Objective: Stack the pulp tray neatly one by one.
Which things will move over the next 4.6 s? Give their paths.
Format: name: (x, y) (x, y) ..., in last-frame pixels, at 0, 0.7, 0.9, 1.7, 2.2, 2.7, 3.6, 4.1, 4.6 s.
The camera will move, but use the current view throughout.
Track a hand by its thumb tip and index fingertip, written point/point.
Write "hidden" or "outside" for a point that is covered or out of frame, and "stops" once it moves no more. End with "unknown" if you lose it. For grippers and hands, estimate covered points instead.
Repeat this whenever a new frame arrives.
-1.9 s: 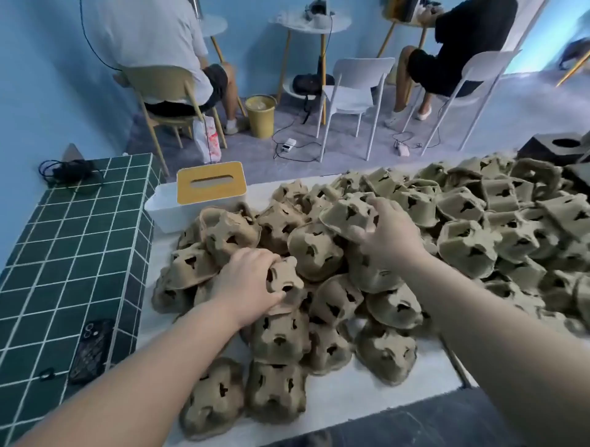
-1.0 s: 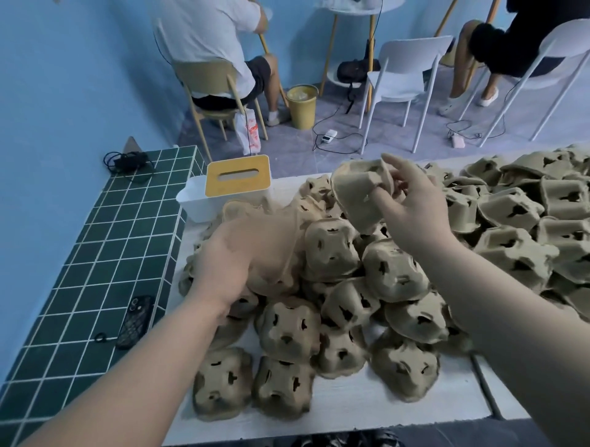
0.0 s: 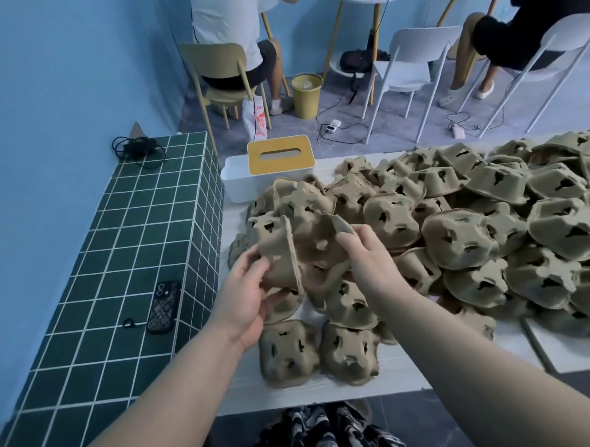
brown pulp tray: (279, 258) (255, 294) (258, 311) (277, 330) (288, 319) (289, 313) (277, 321) (286, 330) (278, 340)
brown pulp tray: (324, 253) (286, 273) (280, 284) (281, 324) (291, 315) (291, 311) hidden hidden hidden
brown pulp tray: (350, 302) hidden hidden (347, 296) (344, 293) (343, 274) (318, 284) (305, 300) (282, 323)
left hand: (273, 257)/(278, 246) (240, 265)/(279, 271) (241, 278)/(280, 287) (270, 315)/(279, 298) (277, 300)/(289, 297) (279, 295)/(286, 292) (273, 301)/(273, 290) (272, 304)/(286, 298) (271, 326)/(277, 306)
right hand: (335, 234)/(333, 236) (309, 275)/(310, 256) (304, 289)/(303, 268) (342, 301)/(353, 271) (358, 304)/(357, 274) (344, 303)/(359, 286) (340, 290)/(338, 300) (324, 306)/(325, 289) (308, 323)/(309, 303)

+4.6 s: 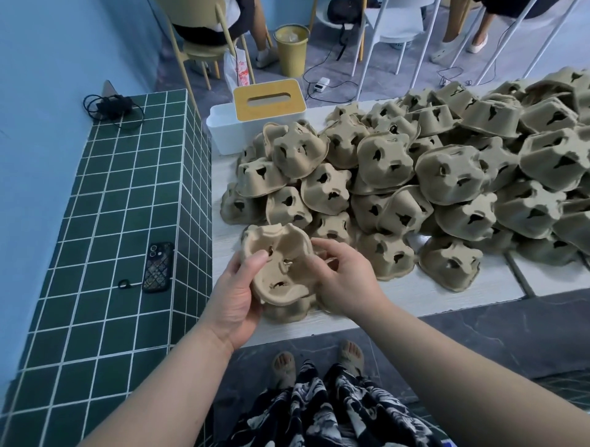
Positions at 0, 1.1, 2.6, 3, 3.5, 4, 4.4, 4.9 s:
brown pulp tray: (277, 270) (215, 303) (281, 281) (276, 287) (277, 284) (270, 272) (272, 270) (279, 271)
brown pulp tray: (279, 263) (218, 301) hidden hidden hidden hidden hidden hidden
brown pulp tray: (288, 311) (273, 269) (285, 277) (279, 285) (279, 282) hidden hidden hidden
brown pulp tray: (339, 287) (339, 287) (339, 287) (334, 286) (333, 254) (308, 260) (315, 262) (316, 264)
left hand: (270, 255)/(274, 241) (205, 285)/(207, 280) (281, 271)/(272, 262) (268, 275)/(264, 272) (271, 272)/(263, 270) (275, 262)/(265, 257) (276, 262)/(261, 250) (283, 263)/(270, 248)
right hand: (306, 254)/(306, 238) (281, 293)/(277, 240) (319, 264)/(325, 258) (342, 293)/(342, 257) (335, 260)/(352, 222) (331, 247)/(320, 258) (342, 248)/(333, 253) (317, 251)/(325, 225)

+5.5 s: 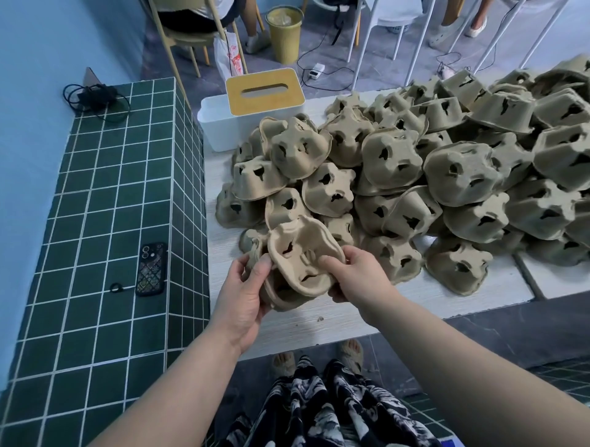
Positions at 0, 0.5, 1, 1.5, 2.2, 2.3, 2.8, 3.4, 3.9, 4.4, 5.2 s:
brown pulp tray: (277, 281) (275, 259) (260, 221) (249, 192) (241, 198) (240, 201) (206, 208) (207, 229) (234, 229) (253, 211) (264, 207)
brown pulp tray: (305, 255) (289, 247) (262, 213) (251, 186) (243, 193) (243, 197) hidden hidden hidden hidden hidden
brown pulp tray: (300, 149) (300, 149) (300, 149) (292, 143) (302, 130) (295, 128) (259, 192) (267, 215) (258, 208) (260, 209) (268, 208)
left hand: (269, 258)/(267, 251) (265, 227)/(267, 231) (251, 206)/(251, 203) (236, 179)/(233, 183) (225, 183)/(229, 186) (223, 187)/(230, 188) (224, 213)/(201, 194) (204, 225)/(201, 209) (214, 201)/(229, 202) (244, 201)/(244, 193) (254, 194)/(250, 192)
right hand: (319, 260)/(320, 262) (306, 237)/(303, 233) (310, 185)/(328, 161) (277, 156)/(295, 117) (295, 155)/(324, 97) (285, 153)/(321, 93) (258, 156)/(274, 187) (293, 208)/(288, 222) (280, 204)/(277, 211) (314, 193)/(331, 179) (341, 177)/(347, 168)

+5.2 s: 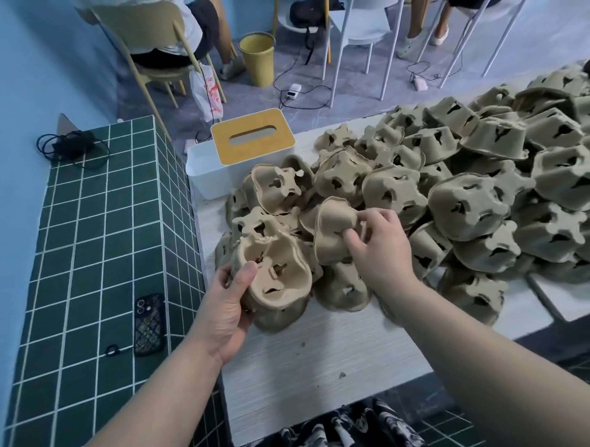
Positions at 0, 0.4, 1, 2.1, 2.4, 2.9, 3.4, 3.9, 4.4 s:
brown pulp tray: (272, 273) (272, 275) (264, 285) (233, 286) (211, 291) (199, 289) (230, 283) (234, 289) (243, 295)
brown pulp tray: (336, 230) (312, 235) (296, 263) (233, 282) (208, 287) (195, 284) (226, 282) hidden hidden
brown pulp tray: (258, 225) (258, 225) (258, 225) (258, 225) (255, 233) (249, 234) (257, 220) (273, 267) (286, 249)
left hand: (264, 269)/(253, 252) (263, 268)/(256, 252) (263, 272)/(253, 257) (227, 286)/(220, 266) (203, 291)/(201, 275) (185, 287)/(187, 273) (221, 276)/(218, 264) (232, 289)/(226, 266) (242, 285)/(231, 270)
right hand: (348, 228)/(352, 216) (334, 252)/(321, 241) (320, 242)/(313, 259) (292, 257)/(306, 228) (245, 237)/(270, 200) (238, 238)/(259, 201) (240, 248)/(263, 204) (284, 247)/(295, 268) (310, 248)/(310, 240)

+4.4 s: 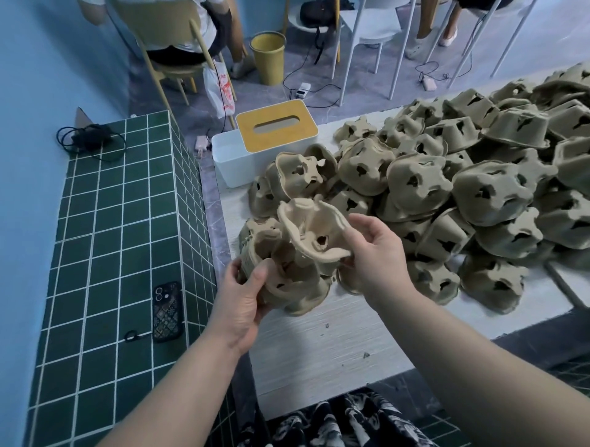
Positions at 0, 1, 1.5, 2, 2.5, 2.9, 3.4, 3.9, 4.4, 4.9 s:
brown pulp tray: (277, 271) (281, 272) (263, 272) (274, 266) (291, 268) (293, 264) (299, 267) (293, 266) (248, 289) (244, 294)
brown pulp tray: (314, 230) (286, 265) (266, 264) (280, 261) hidden hidden hidden hidden hidden hidden
brown pulp tray: hidden (320, 242) (317, 246) (342, 217) (335, 235) (333, 227) (308, 250) (296, 260) (251, 285) (247, 292)
brown pulp tray: (308, 296) (308, 296) (308, 296) (308, 296) (308, 296) (308, 296) (308, 296) (308, 296) (302, 282) (298, 282)
left hand: (280, 259)/(262, 250) (278, 270)/(267, 254) (254, 266)/(248, 259) (268, 261)/(259, 249) (290, 259)/(276, 243) (287, 255)/(277, 245) (282, 251)/(280, 241) (301, 258)/(284, 243) (244, 288)/(232, 268) (234, 294)/(219, 274)
right hand: (341, 227)/(341, 220) (326, 242)/(333, 231) (324, 232)/(323, 214) (360, 226)/(368, 191) (364, 227)/(361, 220) (357, 232)/(362, 213) (331, 250)/(333, 230) (317, 263)/(316, 235) (306, 284)/(307, 250) (291, 295)/(301, 271)

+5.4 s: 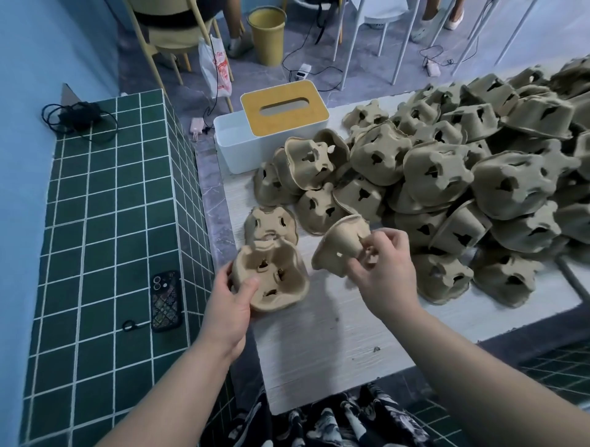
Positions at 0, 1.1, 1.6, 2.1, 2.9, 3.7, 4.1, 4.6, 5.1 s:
brown pulp tray: (270, 277) (284, 281) (298, 278) (306, 276) (311, 274) (307, 279) (314, 276) (315, 272) (340, 251)
brown pulp tray: (342, 246) (318, 260) (302, 273) (313, 271) (319, 272) hidden hidden hidden hidden
brown pulp tray: (384, 261) (384, 261) (384, 261) (373, 256) (370, 238) (339, 263) (331, 269) (325, 266) (348, 243)
left hand: (259, 276)/(246, 258) (272, 274)/(269, 242) (292, 263)/(274, 242) (294, 282)/(283, 242) (298, 273)/(284, 241) (292, 275)/(281, 245) (283, 264)/(277, 245) (287, 266)/(284, 247) (314, 245)/(311, 225)
right hand: (349, 259)/(359, 249) (335, 253)/(339, 276) (319, 270)/(324, 246) (361, 256)/(376, 233) (382, 239)/(374, 230) (354, 255)/(345, 253) (351, 255)/(344, 262) (336, 266)/(333, 253) (354, 251)/(357, 240)

